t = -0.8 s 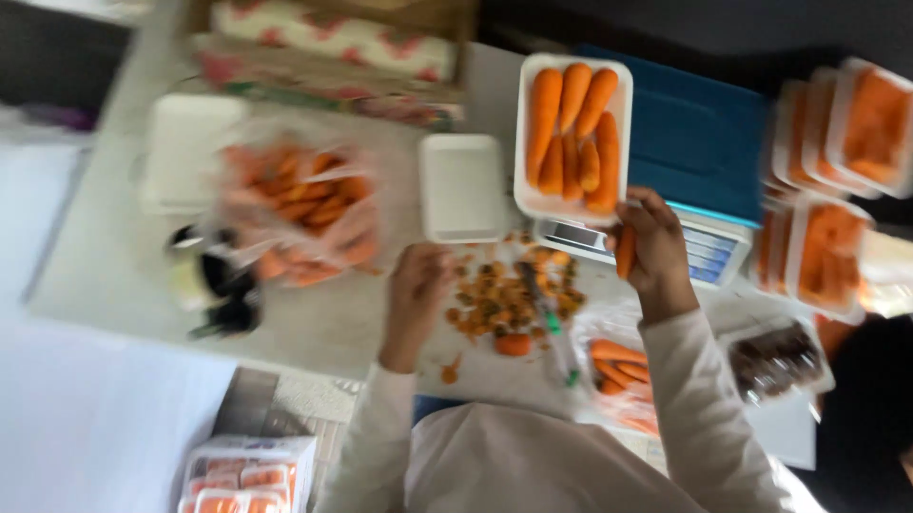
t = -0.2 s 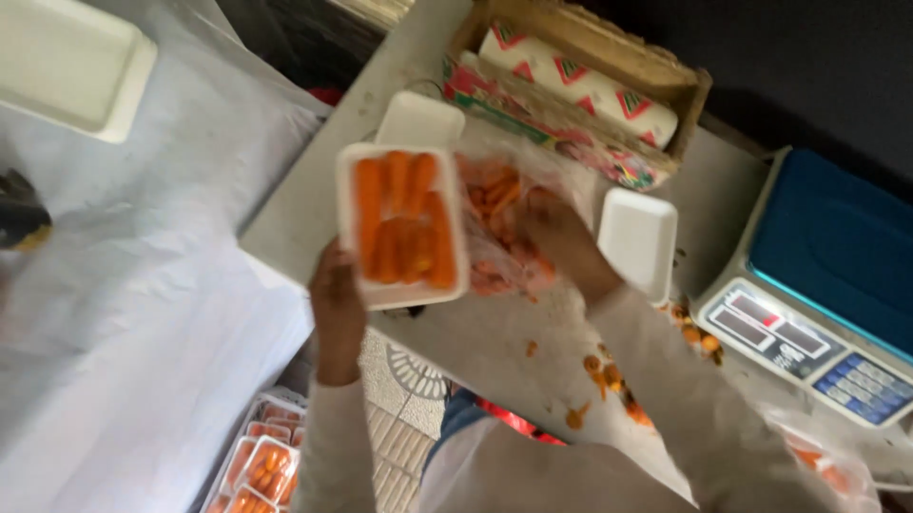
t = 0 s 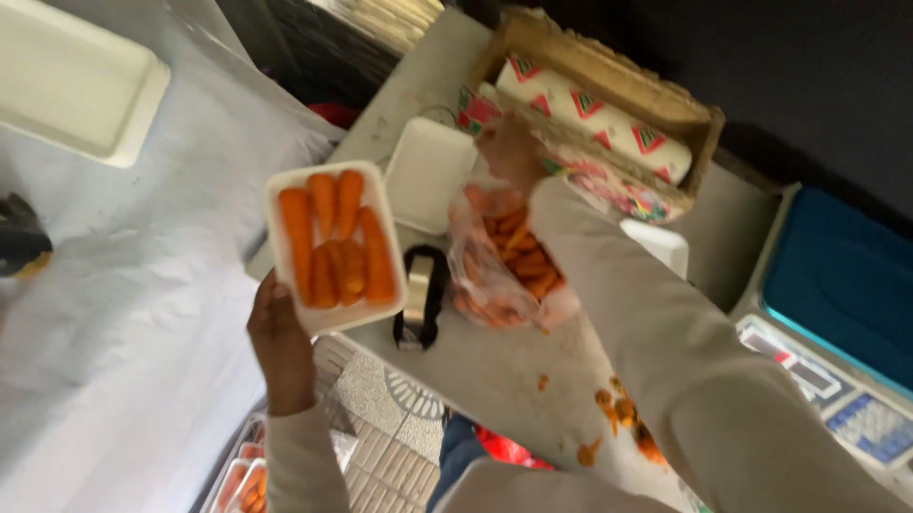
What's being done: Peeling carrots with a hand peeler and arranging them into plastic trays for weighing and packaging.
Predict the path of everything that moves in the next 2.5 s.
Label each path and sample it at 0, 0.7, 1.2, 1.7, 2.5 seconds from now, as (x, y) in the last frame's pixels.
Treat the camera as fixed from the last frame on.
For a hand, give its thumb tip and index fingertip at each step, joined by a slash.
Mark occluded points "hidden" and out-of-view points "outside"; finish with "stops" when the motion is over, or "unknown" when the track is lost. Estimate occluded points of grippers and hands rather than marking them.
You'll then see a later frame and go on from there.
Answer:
white tray of peeled carrots: (335, 245) (372, 183) (385, 176) (411, 177) (411, 177)
empty white tray: (428, 175) (692, 106) (617, 329) stops
empty white tray: (658, 248) (658, 248) (641, 271) (751, 268) (900, 284)
small peeled carrot: (792, 279) (771, 153) hidden hidden hidden
left hand: (282, 285)/(287, 261) (331, 200)/(339, 190) (345, 185)/(350, 184) (343, 206)/(341, 188) (657, 359)/(656, 331)
right hand: (481, 142)/(483, 150) (768, 90)/(782, 90) (668, 276)/(660, 278) (786, 288)/(796, 276) (709, 356)/(706, 332)

